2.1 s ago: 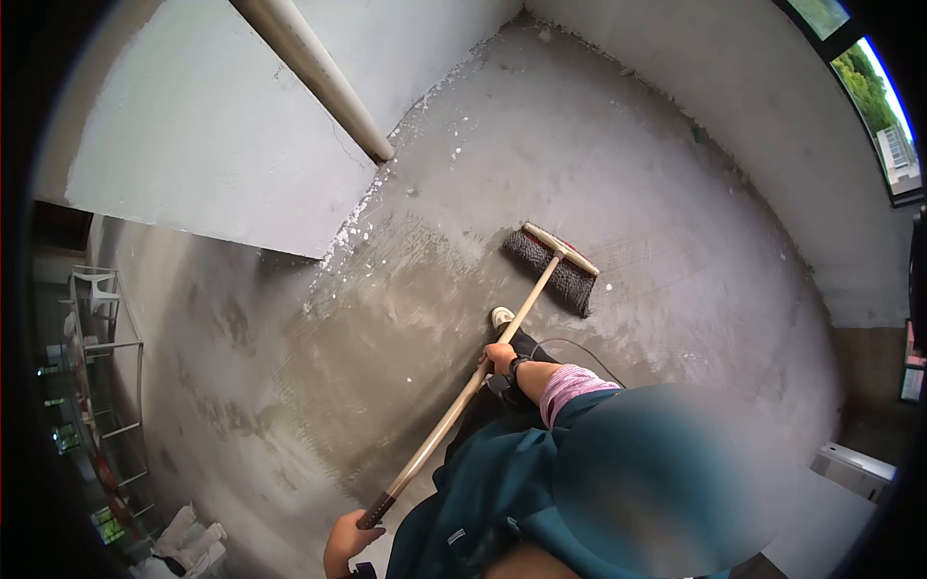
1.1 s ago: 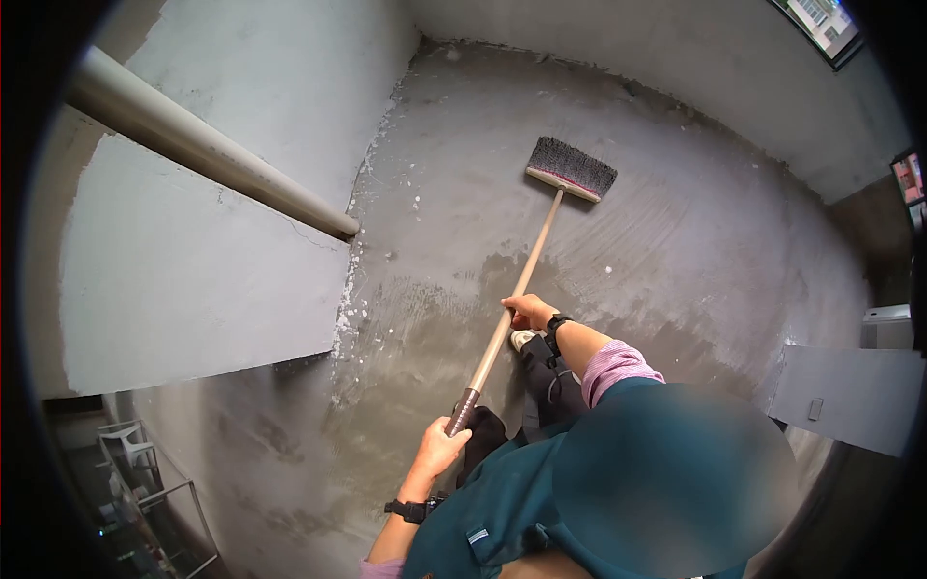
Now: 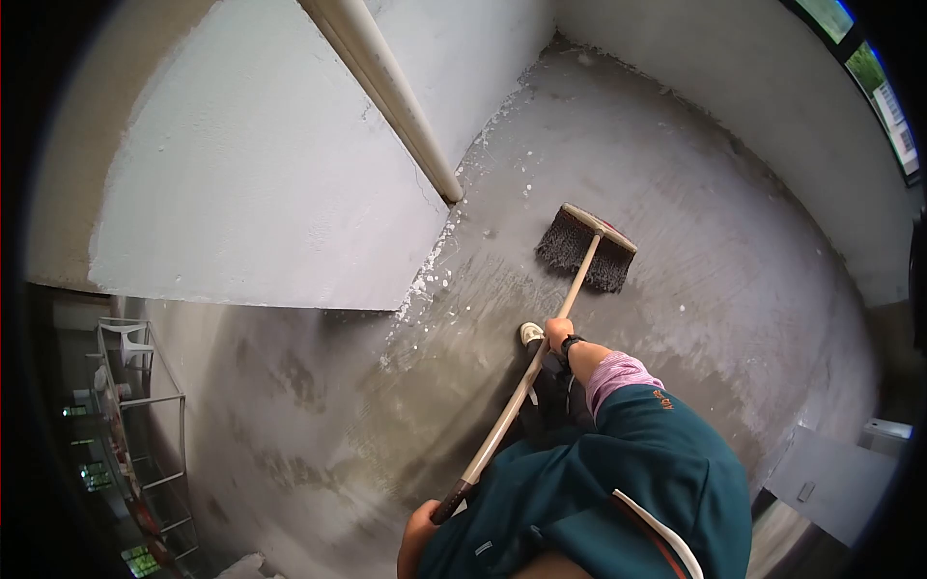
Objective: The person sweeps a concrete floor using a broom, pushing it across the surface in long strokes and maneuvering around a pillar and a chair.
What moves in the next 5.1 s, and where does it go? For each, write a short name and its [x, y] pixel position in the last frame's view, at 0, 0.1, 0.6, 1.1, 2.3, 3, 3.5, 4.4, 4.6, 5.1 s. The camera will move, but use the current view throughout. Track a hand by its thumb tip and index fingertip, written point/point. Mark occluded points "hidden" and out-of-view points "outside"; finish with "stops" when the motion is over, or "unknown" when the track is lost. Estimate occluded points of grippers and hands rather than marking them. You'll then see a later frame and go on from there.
wooden-handled broom with dark bristles: [547, 343] [558, 304] [572, 217] [457, 327] [405, 387] [284, 449] [233, 409] [182, 384] [173, 388] [185, 411]
left hand: [454, 514]/[445, 507] [466, 479]/[454, 471] [533, 310]/[520, 312] [354, 468]/[349, 458] [294, 481]/[289, 467] [188, 476]/[186, 473] [146, 409]/[146, 408] [111, 387]/[113, 386] [107, 388]/[111, 387] [110, 366]/[114, 370]
right hand: [547, 325]/[543, 328] [562, 287]/[554, 289] [559, 229]/[556, 237] [440, 335]/[442, 343] [478, 336]/[472, 339] [363, 409]/[367, 410] [315, 397]/[322, 391] [250, 391]/[251, 380] [236, 392]/[236, 383] [249, 415]/[249, 415]

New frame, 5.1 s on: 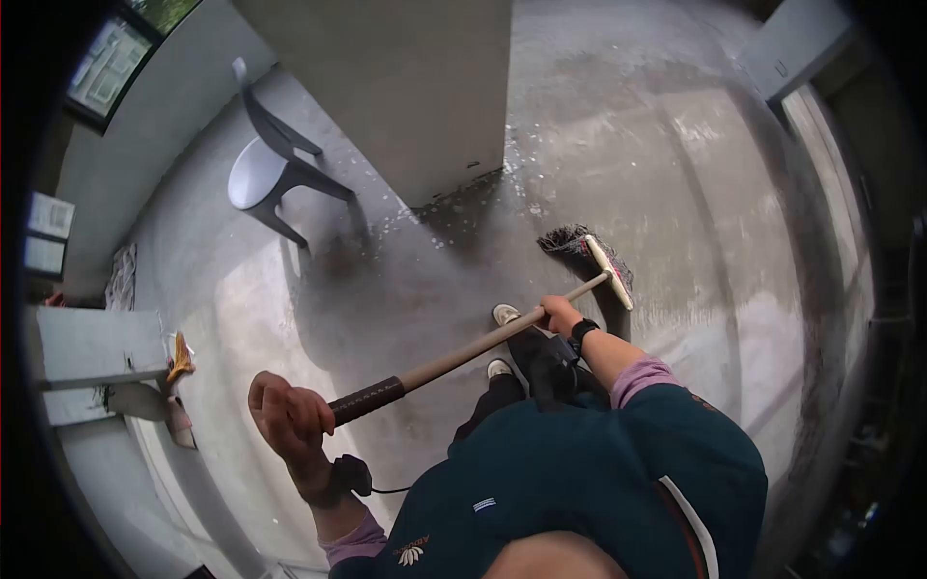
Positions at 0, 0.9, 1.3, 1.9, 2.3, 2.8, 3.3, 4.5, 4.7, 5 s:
wooden-handled broom with dark bristles: [507, 331] [710, 401] [737, 425] [773, 374] [798, 365] [847, 329] [857, 321] [779, 455] [794, 445] [815, 432]
left hand: [267, 393]/[287, 410] [725, 307]/[720, 316] [816, 349]/[809, 352] [842, 321]/[845, 324] [857, 306]/[860, 310] [896, 288]/[898, 294] [897, 288]/[899, 294] [825, 427]/[822, 432] [837, 419]/[836, 422] [857, 406]/[854, 411]
right hand: [539, 304]/[539, 305] [678, 390]/[675, 389] [691, 434]/[690, 432] [718, 391]/[715, 388] [747, 380]/[746, 382] [815, 317]/[816, 318] [830, 313]/[830, 314] [744, 458]/[743, 456] [760, 448]/[760, 445] [781, 437]/[783, 432]

